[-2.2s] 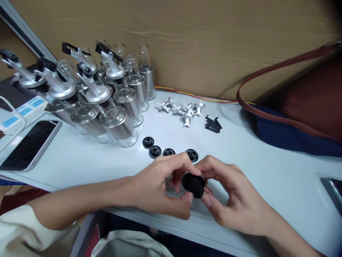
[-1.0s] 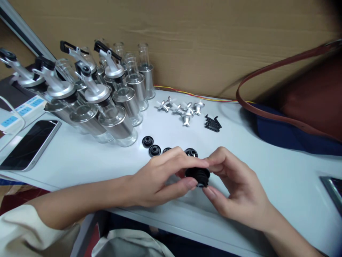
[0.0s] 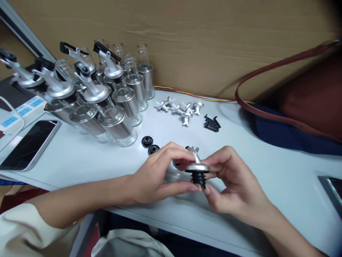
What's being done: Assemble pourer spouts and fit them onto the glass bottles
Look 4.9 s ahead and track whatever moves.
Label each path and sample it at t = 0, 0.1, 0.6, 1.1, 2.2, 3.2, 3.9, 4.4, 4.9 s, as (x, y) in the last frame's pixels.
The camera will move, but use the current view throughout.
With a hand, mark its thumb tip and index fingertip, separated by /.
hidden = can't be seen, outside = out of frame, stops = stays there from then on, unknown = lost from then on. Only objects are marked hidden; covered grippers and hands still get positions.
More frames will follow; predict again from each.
silver pourer spout with black stopper: (197, 168) (196, 167) (197, 163) (197, 164) (196, 163) (196, 161) (196, 162) (195, 161) (194, 159)
black plastic spout lever: (212, 126) (212, 126) (212, 126) (217, 136) (207, 149) (209, 146) (207, 141) (204, 146) (202, 145)
left hand: (203, 196)/(200, 164) (201, 193)/(196, 163) (195, 181)/(208, 164) (191, 178)/(208, 167) (192, 176)/(201, 166) (195, 179)/(200, 167) (196, 184)/(199, 167) (196, 181)/(200, 164) (195, 182)/(199, 161)
right hand: (197, 183)/(205, 170) (195, 182)/(203, 169) (229, 136)/(224, 140) (221, 139)/(218, 139) (217, 149)/(218, 152) (215, 148)/(214, 154) (216, 148)/(216, 153) (211, 152)/(216, 161) (195, 174)/(200, 145)

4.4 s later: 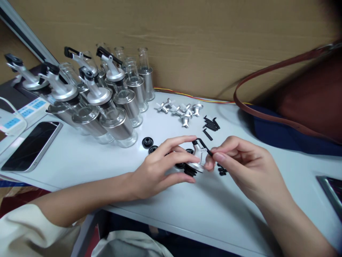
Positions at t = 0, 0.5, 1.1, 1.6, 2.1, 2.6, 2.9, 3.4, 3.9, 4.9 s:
silver pourer spout with black stopper: (195, 161) (194, 159) (193, 160) (195, 154) (193, 156) (193, 159) (194, 161) (191, 159) (187, 170) (193, 159)
black plastic spout lever: (204, 146) (202, 145) (199, 147) (197, 139) (192, 141) (190, 144) (189, 144) (183, 143) (186, 143) (193, 142)
left hand: (196, 181)/(200, 164) (195, 182)/(198, 161) (196, 184)/(196, 161) (190, 168)/(197, 152) (190, 167)/(193, 147) (192, 173)/(197, 155) (194, 175)/(199, 156) (190, 171)/(201, 153) (184, 181)/(191, 168) (190, 174)/(204, 150)
right hand: (210, 153)/(215, 161) (195, 174)/(199, 145) (197, 170)/(200, 154) (202, 161)/(207, 145) (197, 167)/(195, 151) (198, 169)/(197, 156) (199, 169)/(199, 159) (197, 169)/(194, 155) (197, 176)/(200, 177) (192, 172)/(199, 164)

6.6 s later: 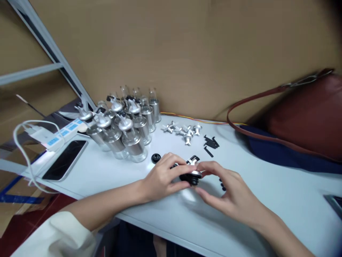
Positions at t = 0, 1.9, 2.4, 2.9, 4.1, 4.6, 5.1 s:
silver pourer spout with black stopper: (192, 175) outside (271, 222) (228, 213) (229, 226) (225, 235) (220, 233)
black plastic spout lever: (193, 158) hidden hidden hidden (242, 205) (245, 221) (244, 231)
glass bottle with steel sleeve: hidden (129, 191) (200, 210) (205, 218) (199, 225) (198, 227) (197, 228)
right hand: (196, 183)/(194, 172) outside/(260, 236) (290, 234)/(233, 181) (242, 225)/(207, 197) (238, 233)/(219, 221) (240, 237)/(219, 237) (245, 242)/(215, 233)

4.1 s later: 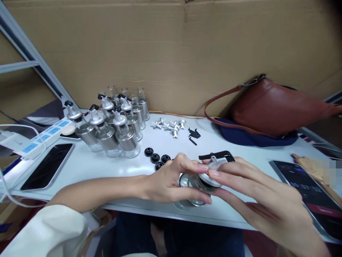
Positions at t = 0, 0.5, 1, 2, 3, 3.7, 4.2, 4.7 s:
silver pourer spout with black stopper: (211, 176) (209, 183) (206, 185) (33, 177) (45, 123) (56, 119) (52, 117) (52, 117)
black plastic spout lever: (216, 156) (218, 166) (218, 173) (28, 159) (40, 114) (52, 110) (46, 108) (46, 108)
glass bottle with steel sleeve: (191, 190) (191, 191) (190, 194) (98, 181) (85, 145) (88, 142) stops
steel-sleeved glass bottle with spout: (89, 136) (89, 136) (89, 136) (89, 136) (89, 136) (90, 121) (83, 119) (83, 119)
steel-sleeved glass bottle with spout: (108, 140) (108, 140) (108, 140) (108, 140) (108, 140) (99, 144) (84, 145) (84, 145)
steel-sleeved glass bottle with spout: (127, 141) (127, 141) (127, 141) (127, 141) (121, 145) (115, 146) (106, 146) (106, 146)
steel-sleeved glass bottle with spout: (133, 126) (133, 126) (133, 126) (133, 126) (133, 126) (130, 122) (126, 123) (126, 123)
left hand: (207, 204)/(211, 179) (208, 205)/(211, 187) (206, 203)/(202, 191) (85, 171)/(80, 153) (91, 142)/(84, 127) (69, 117)/(93, 124) (55, 106)/(75, 108) (110, 87)/(110, 88)
right hand: (218, 185)/(205, 174) (219, 187)/(205, 186) (222, 189)/(203, 187) (140, 172)/(127, 156) (125, 154)/(132, 130) (113, 138)/(133, 114) (139, 118)/(144, 108) (135, 106)/(130, 100)

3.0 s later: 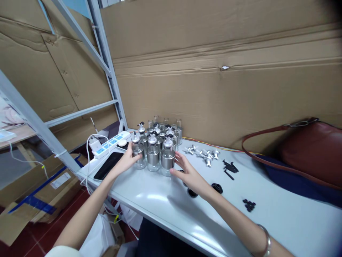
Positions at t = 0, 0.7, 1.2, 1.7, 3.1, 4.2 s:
glass bottle with steel sleeve: hidden hidden hidden (177, 137) (182, 135) (185, 169)
glass bottle with steel sleeve: hidden hidden hidden (161, 130) hidden (129, 80)
glass bottle with steel sleeve: hidden hidden hidden (151, 129) hidden (107, 81)
left hand: (143, 154)/(139, 142) (134, 134)/(143, 141) (127, 127)/(135, 129) (160, 117)/(160, 118) unknown
right hand: (169, 169)/(172, 151) (162, 154)/(174, 138) (179, 142)/(182, 135) (175, 132)/(172, 127) (187, 125)/(186, 126) (191, 153)/(187, 150)

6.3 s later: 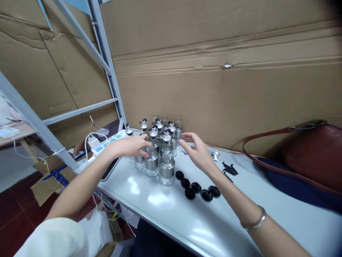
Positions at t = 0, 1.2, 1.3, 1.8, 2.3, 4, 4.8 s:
glass bottle with steel sleeve: (139, 158) (140, 151) stops
glass bottle with steel sleeve: (178, 133) (178, 135) (178, 135) (178, 136) (184, 128) (163, 188) (163, 188)
glass bottle with steel sleeve: (166, 127) (164, 126) (164, 126) (163, 127) (161, 123) (145, 177) (146, 179)
glass bottle with steel sleeve: (157, 123) (155, 125) (155, 125) (155, 125) (151, 121) (132, 171) (132, 165)
left hand: (148, 155)/(152, 151) (166, 120)/(166, 120) (165, 122)/(165, 122) (165, 128)/(164, 127) (163, 118)/(158, 118) (132, 175)/(143, 167) (149, 129)/(159, 123)
right hand: (180, 140)/(180, 136) (173, 129)/(174, 126) (173, 129)/(174, 126) (173, 128)/(173, 125) (190, 121)/(186, 112) (178, 168)/(178, 158) (170, 138)/(172, 133)

